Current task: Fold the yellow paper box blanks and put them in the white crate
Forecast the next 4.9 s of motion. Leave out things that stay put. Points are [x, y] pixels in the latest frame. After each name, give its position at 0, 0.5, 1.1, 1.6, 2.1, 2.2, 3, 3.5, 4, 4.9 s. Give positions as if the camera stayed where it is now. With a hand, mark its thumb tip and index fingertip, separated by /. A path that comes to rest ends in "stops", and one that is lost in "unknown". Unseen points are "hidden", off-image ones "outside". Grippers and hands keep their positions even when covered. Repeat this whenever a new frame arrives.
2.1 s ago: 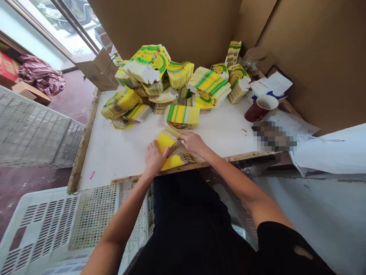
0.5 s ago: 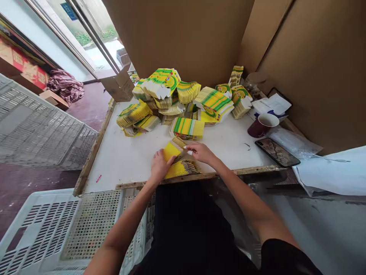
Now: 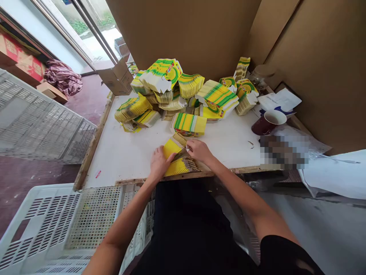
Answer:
right hand: [188, 149]/[185, 149] [177, 153]/[178, 155] [191, 160]/[188, 160] [191, 147]/[188, 150] [188, 147]/[187, 148] [186, 147]/[187, 147] [194, 152]/[187, 153] [192, 145]/[186, 144] [187, 145]/[186, 143] [186, 148]/[184, 147]

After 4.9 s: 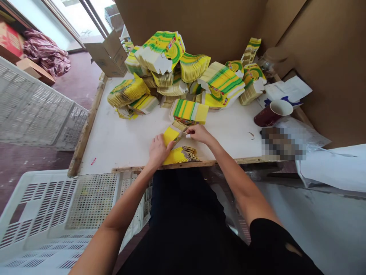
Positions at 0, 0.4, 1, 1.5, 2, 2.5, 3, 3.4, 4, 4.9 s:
right hand: [186, 137]/[184, 136] [186, 134]/[185, 135] [176, 137]/[174, 140] [188, 139]/[185, 140] [189, 144]/[187, 147] [187, 149]/[189, 154] [190, 137]/[186, 137] [190, 138]/[185, 138] stops

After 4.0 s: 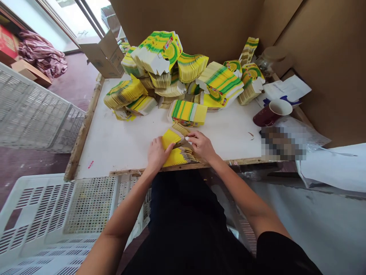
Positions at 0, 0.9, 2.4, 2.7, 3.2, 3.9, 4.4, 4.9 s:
right hand: [190, 140]/[183, 142] [189, 139]/[182, 140] [187, 138]/[182, 137] [190, 150]/[185, 150] [193, 138]/[185, 137] [188, 136]/[185, 134] [176, 139]/[174, 140] [184, 141]/[183, 142]

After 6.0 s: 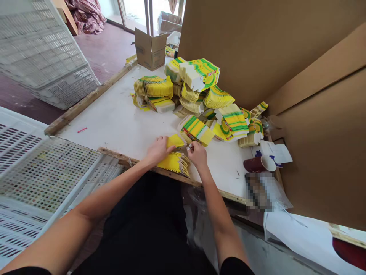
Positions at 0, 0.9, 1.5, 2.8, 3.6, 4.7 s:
right hand: [189, 149]/[187, 149] [189, 156]/[183, 154] [193, 151]/[187, 147] [178, 148]/[175, 149] [187, 162]/[181, 162] [189, 147]/[187, 146]

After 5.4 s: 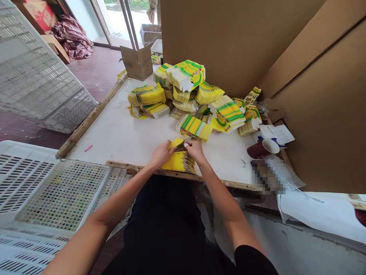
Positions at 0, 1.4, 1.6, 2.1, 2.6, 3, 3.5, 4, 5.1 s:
right hand: [183, 144]/[180, 147] [191, 158]/[187, 157] [190, 156]/[188, 159] [195, 147]/[189, 146] [190, 145]/[188, 144] [181, 142]/[178, 145] [191, 149]/[184, 148] [193, 151]/[189, 152] [185, 141]/[185, 145]

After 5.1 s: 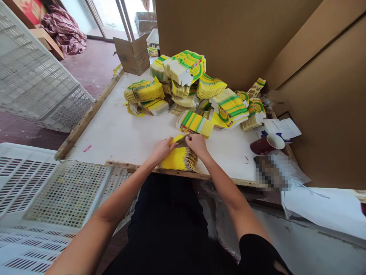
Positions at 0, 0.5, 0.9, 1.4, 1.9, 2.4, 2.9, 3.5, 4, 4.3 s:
right hand: [186, 138]/[186, 142] [188, 139]/[184, 139] [195, 154]/[187, 154] [197, 144]/[190, 142] [192, 141]/[189, 140] [183, 139]/[180, 141] [183, 141]/[183, 142] [192, 154]/[190, 158] [197, 144]/[191, 143] [197, 145]/[191, 145]

